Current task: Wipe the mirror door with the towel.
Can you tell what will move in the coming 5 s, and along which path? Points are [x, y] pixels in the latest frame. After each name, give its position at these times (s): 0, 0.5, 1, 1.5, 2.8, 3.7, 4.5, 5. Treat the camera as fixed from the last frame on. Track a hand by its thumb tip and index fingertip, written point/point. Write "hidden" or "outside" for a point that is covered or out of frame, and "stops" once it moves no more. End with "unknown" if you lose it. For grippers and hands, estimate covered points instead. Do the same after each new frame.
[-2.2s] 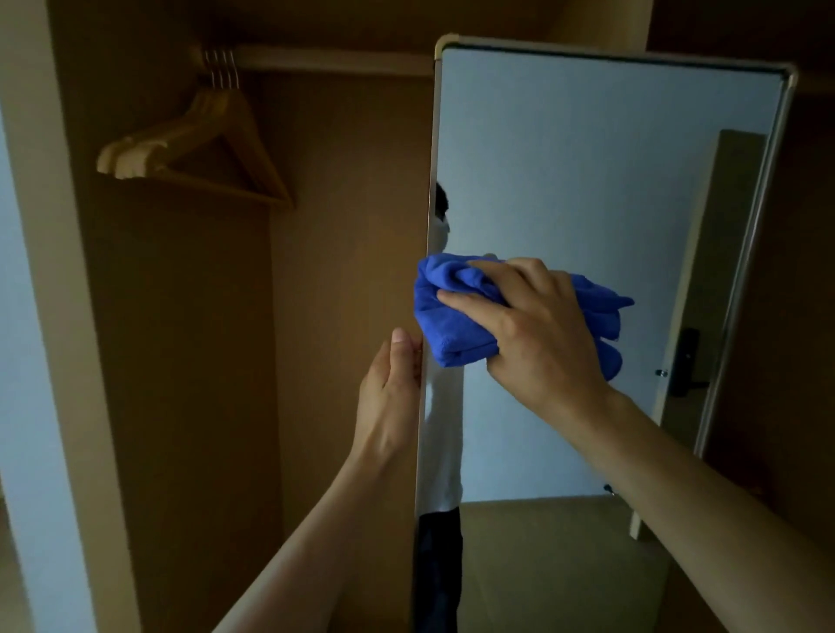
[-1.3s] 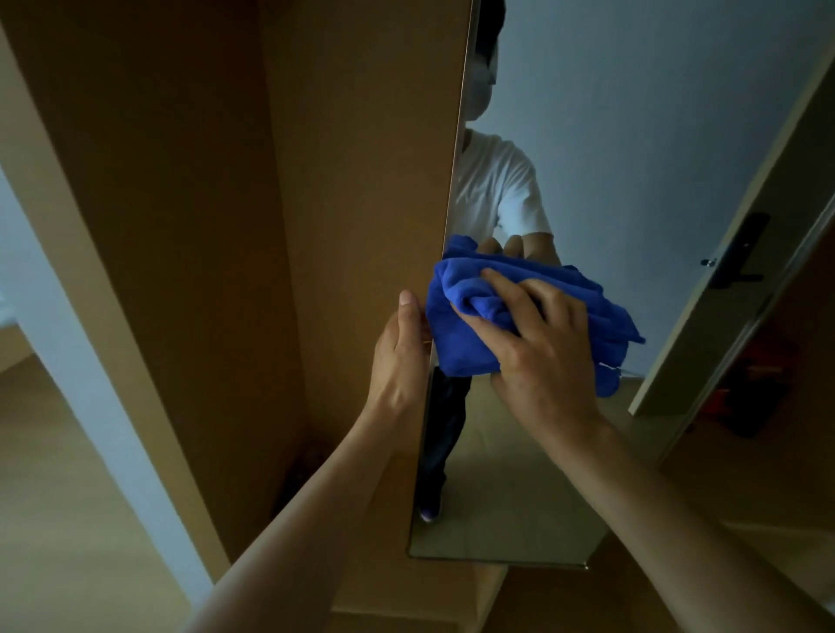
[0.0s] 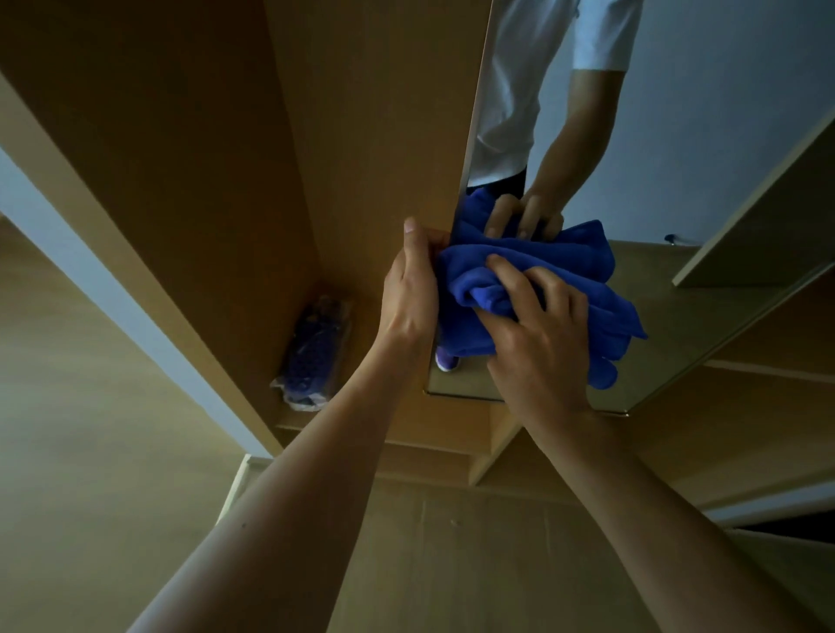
blue towel: [532, 308] [512, 350] [494, 383] [482, 412] [589, 337] hidden hidden hidden
left hand: [411, 216]/[459, 248] [409, 252]/[448, 276] [417, 283]/[445, 300] [425, 291]/[445, 297] [463, 135]/[483, 126] unknown
right hand: [494, 309]/[481, 284] [478, 352]/[468, 333] [480, 391]/[459, 363] [464, 420]/[450, 411] [575, 378]/[526, 301] unknown

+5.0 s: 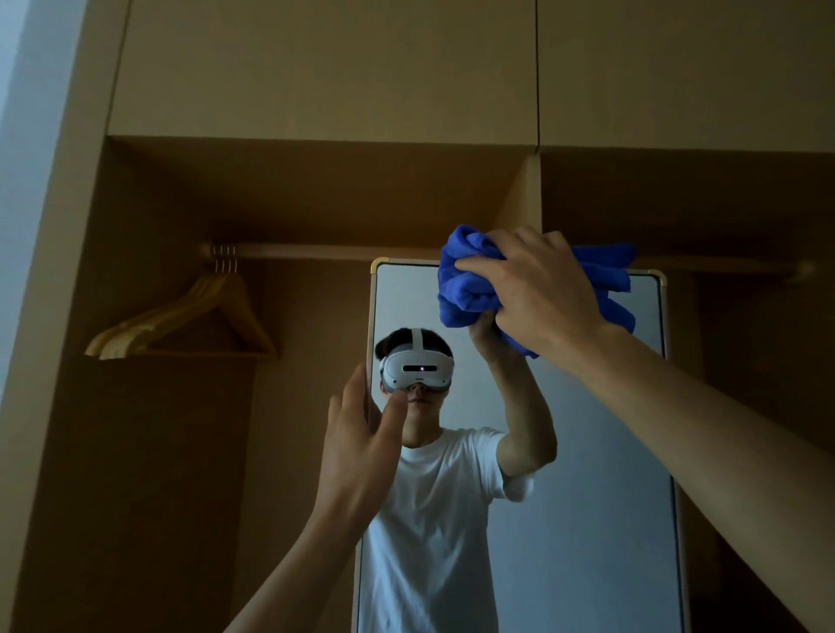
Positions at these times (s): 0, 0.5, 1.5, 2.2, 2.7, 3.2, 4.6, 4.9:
blue towel: [528, 281] [528, 319] [535, 496] [536, 562] outside outside outside outside
left hand: [402, 388]/[380, 364] [396, 403]/[363, 360] [400, 426]/[373, 379] outside outside outside outside outside
right hand: [497, 289]/[465, 265] [498, 341]/[464, 300] [517, 518]/[467, 462] [518, 586]/[471, 520] outside outside outside outside

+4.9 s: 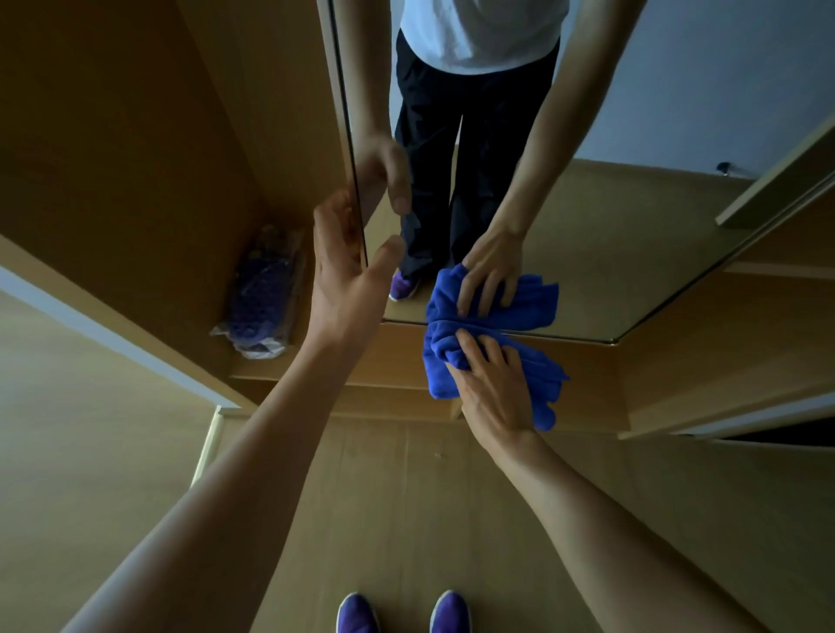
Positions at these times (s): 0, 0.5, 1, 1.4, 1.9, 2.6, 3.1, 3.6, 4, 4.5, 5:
blue towel: [493, 368] [519, 384] [613, 325] outside hidden hidden hidden hidden hidden hidden outside
left hand: [395, 239]/[360, 199] [411, 239]/[367, 181] [411, 235]/[361, 184] [562, 135]/outside unknown
right hand: [479, 395]/[456, 358] [512, 403]/[464, 352] [584, 351]/[513, 262] [831, 105]/outside unknown

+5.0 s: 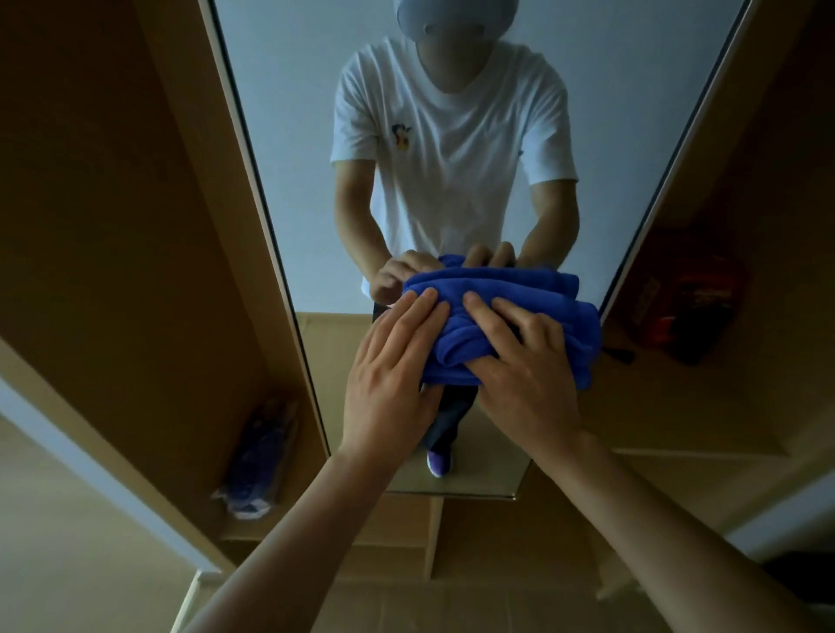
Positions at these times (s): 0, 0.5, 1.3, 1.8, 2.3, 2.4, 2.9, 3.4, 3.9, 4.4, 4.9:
blue towel: [498, 330] [468, 455] [463, 519] [494, 524] [552, 423] [576, 388] outside hidden hidden outside outside
left hand: [440, 358]/[439, 304] [425, 475]/[423, 441] [424, 539]/[431, 502] [455, 548]/[458, 497] [499, 448]/[502, 389] [516, 412]/[519, 353] outside unknown
right hand: [468, 351]/[452, 321] [447, 472]/[436, 453] [450, 537]/[441, 521] [478, 545]/[464, 530] [538, 449]/[505, 422] [556, 415]/[518, 380] outside unknown

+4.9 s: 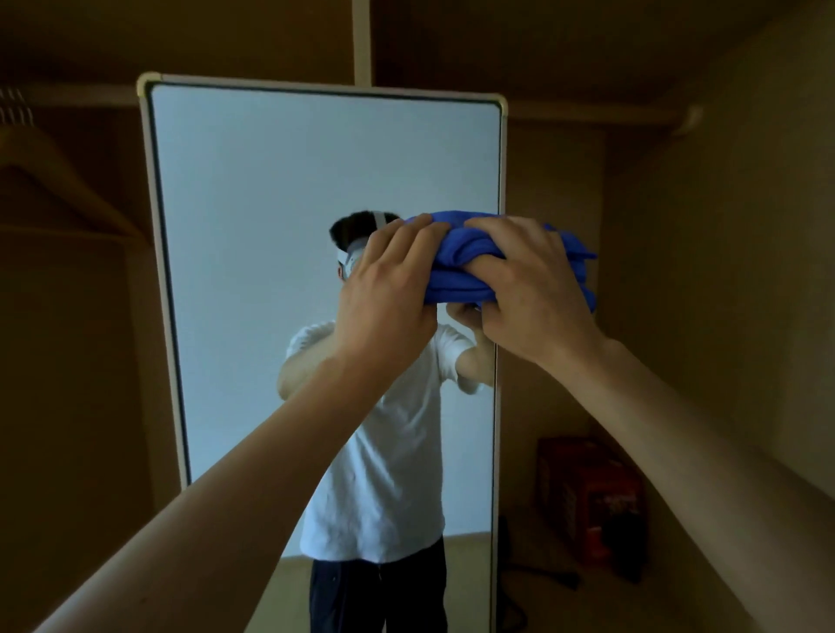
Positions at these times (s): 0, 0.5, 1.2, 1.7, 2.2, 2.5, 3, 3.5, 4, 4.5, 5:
blue towel: [493, 261] [484, 428] [477, 624] outside outside outside outside outside [441, 531] [418, 387] [415, 214]
left hand: [427, 291]/[440, 234] [426, 454]/[432, 404] outside/[426, 597] outside outside outside outside outside/[421, 629] [384, 500]/[378, 433] [284, 383]/[270, 312] [230, 219]/[163, 137]
right hand: [475, 294]/[452, 253] [471, 457]/[449, 424] outside/[450, 628] outside outside outside outside outside [431, 524]/[418, 480] [425, 382]/[409, 339] [426, 191]/[415, 180]

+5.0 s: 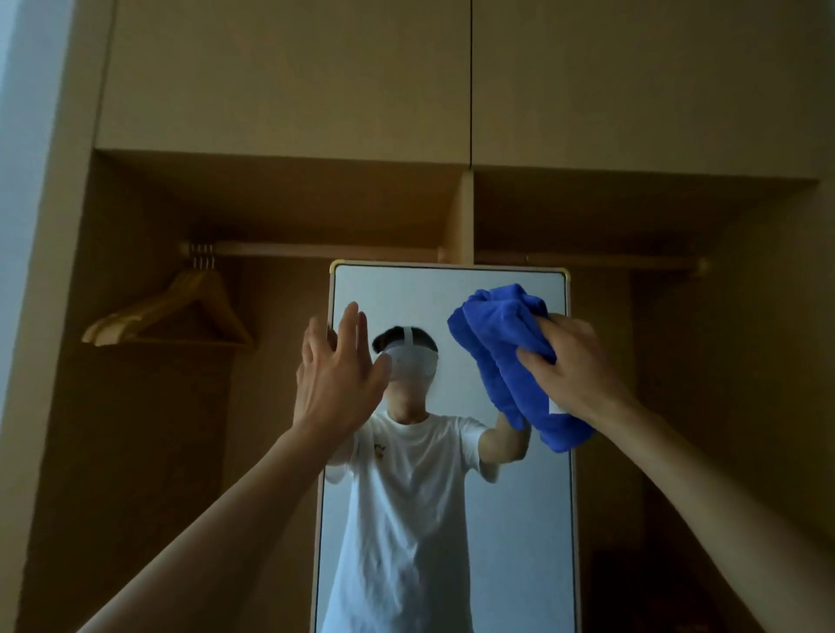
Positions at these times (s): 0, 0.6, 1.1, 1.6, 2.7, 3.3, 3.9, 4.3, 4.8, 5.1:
blue towel: [519, 360] [535, 375] [541, 396] [556, 403] [557, 262] [461, 258] [483, 262] [531, 264] [413, 261] [444, 261]
left hand: [387, 356]/[351, 305] [402, 370]/[356, 316] [407, 378]/[349, 327] [406, 379]/[341, 322] [408, 265]/[392, 245] [396, 263]/[382, 243] [391, 260]/[382, 242] [380, 258]/[381, 242] [356, 266]/[332, 232] [353, 283]/[325, 233]
right hand: [524, 344]/[522, 340] [541, 353]/[556, 370] [540, 372]/[539, 365] [555, 375]/[554, 373] [539, 239]/[554, 235] [441, 245]/[454, 239] [459, 242]/[473, 238] [501, 243]/[521, 237] [386, 238]/[406, 235] [420, 236]/[434, 232]

